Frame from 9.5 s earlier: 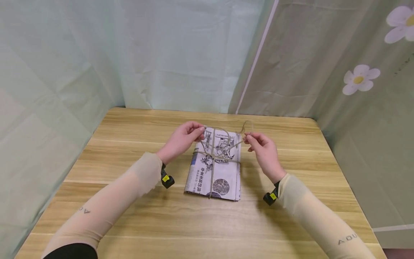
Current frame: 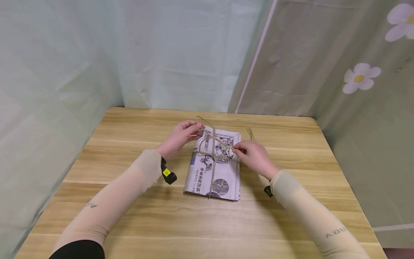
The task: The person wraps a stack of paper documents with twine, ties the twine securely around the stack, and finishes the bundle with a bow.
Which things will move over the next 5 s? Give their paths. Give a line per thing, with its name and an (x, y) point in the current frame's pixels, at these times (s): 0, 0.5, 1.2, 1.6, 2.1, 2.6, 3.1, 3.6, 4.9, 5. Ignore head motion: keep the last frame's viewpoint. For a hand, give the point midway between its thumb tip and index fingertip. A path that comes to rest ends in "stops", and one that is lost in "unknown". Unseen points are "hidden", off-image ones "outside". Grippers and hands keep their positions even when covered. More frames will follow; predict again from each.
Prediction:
left hand: (194, 127) (175, 131) (158, 141) (156, 145) (178, 151) (180, 159) (178, 159) (170, 161) (187, 139) (189, 140)
right hand: (226, 150) (239, 153) (254, 161) (255, 162) (232, 156) (229, 157) (231, 157) (236, 154) (236, 150) (235, 147)

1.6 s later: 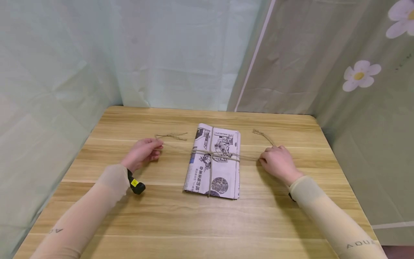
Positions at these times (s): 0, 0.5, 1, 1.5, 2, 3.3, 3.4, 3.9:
left hand: (155, 144) (177, 150) (179, 158) (177, 158) (169, 160) (185, 138) (187, 139) (191, 140)
right hand: (254, 160) (231, 155) (228, 156) (230, 156) (235, 153) (235, 149) (234, 145) (212, 146)

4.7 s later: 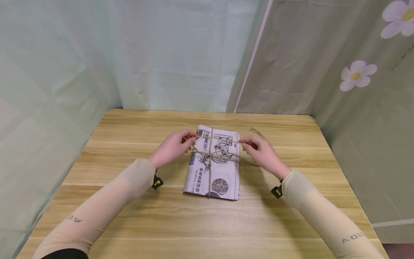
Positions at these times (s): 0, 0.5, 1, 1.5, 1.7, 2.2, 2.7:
left hand: (189, 139) (193, 139) (198, 137) (199, 139) (199, 140) (199, 144) (198, 146)
right hand: (234, 144) (235, 166) (231, 175) (248, 166) (267, 162) (270, 156) (259, 133)

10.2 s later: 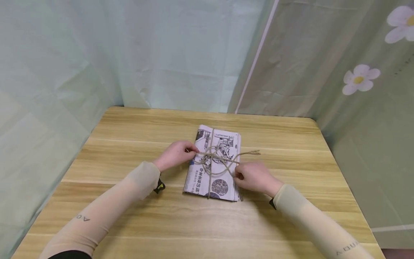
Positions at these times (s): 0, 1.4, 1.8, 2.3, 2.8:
right hand: (230, 180) (232, 145) (229, 152) (223, 164) (218, 150)

